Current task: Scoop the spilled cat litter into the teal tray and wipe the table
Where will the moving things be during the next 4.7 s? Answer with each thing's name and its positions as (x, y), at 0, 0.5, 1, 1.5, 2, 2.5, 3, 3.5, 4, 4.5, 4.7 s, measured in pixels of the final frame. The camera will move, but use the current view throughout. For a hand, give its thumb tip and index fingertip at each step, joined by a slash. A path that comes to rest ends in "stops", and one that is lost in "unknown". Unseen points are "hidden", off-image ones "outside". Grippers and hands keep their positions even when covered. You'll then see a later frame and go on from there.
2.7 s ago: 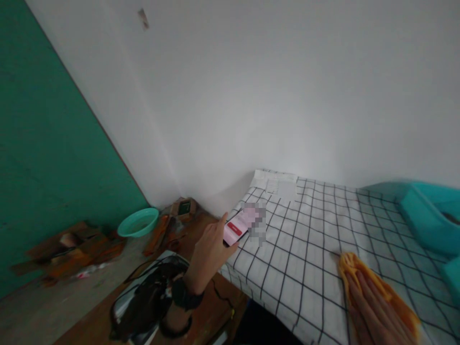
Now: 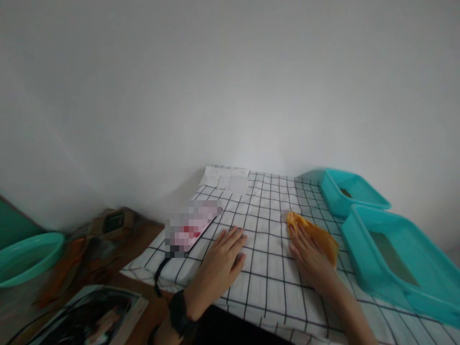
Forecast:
yellow cleaning cloth: (315, 238) (325, 241) (315, 206) (298, 196) (305, 201) (308, 201) (294, 199) (291, 198) (305, 201) stops
left hand: (242, 254)/(249, 238) (240, 253)/(249, 238) (268, 196)/(268, 196) (262, 200)/(262, 198) (250, 193)/(248, 191) (251, 194)/(248, 189) stops
right hand: (292, 245)/(290, 225) (300, 254)/(297, 233) (294, 209)/(301, 199) (280, 202)/(282, 193) (288, 205)/(288, 197) (290, 203)/(293, 195) (275, 205)/(276, 195) (275, 207)/(278, 195) (285, 206)/(289, 195) stops

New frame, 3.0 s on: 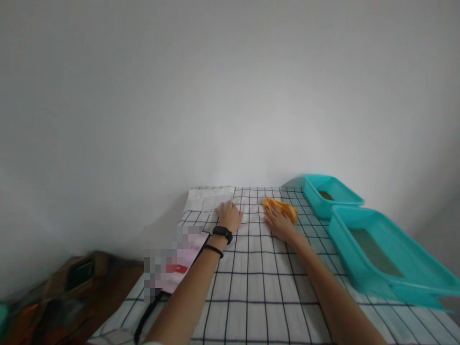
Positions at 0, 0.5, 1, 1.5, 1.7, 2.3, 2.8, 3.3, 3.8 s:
yellow cleaning cloth: (282, 209) (280, 209) (293, 209) stops
right hand: (266, 219)/(265, 209) (266, 221)/(267, 208) (276, 218)/(278, 206) stops

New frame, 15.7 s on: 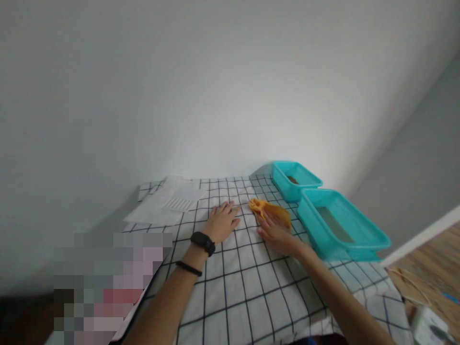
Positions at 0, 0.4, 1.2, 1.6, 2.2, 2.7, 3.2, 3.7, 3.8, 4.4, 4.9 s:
yellow cleaning cloth: (270, 212) (274, 255) (215, 235) (275, 203) (279, 214) (224, 246) (254, 215) (272, 196) (274, 203) (287, 224) (289, 251)
left hand: (238, 219)/(240, 209) (236, 217)/(240, 209) (222, 197)/(230, 189) (224, 203)/(232, 198) (220, 210)/(225, 208) (214, 202)/(217, 201) (208, 205)/(212, 201) (208, 205)/(210, 205) (208, 205)/(211, 205) (213, 207)/(214, 207) (214, 206)/(213, 209)
right hand: (259, 231)/(256, 216) (267, 295)/(255, 262) (187, 284)/(188, 253) (257, 216)/(258, 202) (269, 233)/(266, 212) (203, 287)/(196, 256) unknown

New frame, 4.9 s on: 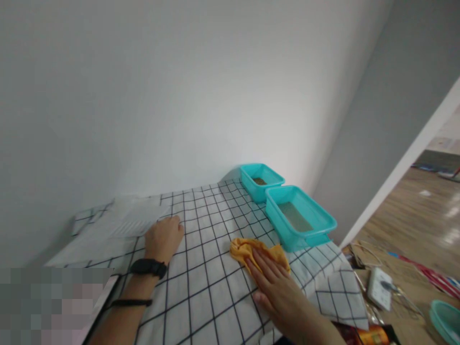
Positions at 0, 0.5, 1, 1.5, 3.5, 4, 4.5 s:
yellow cleaning cloth: (259, 254) (287, 255) (317, 260) (241, 215) (204, 207) (211, 216) hidden
right hand: (254, 294)/(246, 259) (289, 287)/(277, 261) (313, 288)/(305, 264) (229, 233)/(221, 222) (191, 223)/(189, 215) (221, 200)/(197, 210) unknown

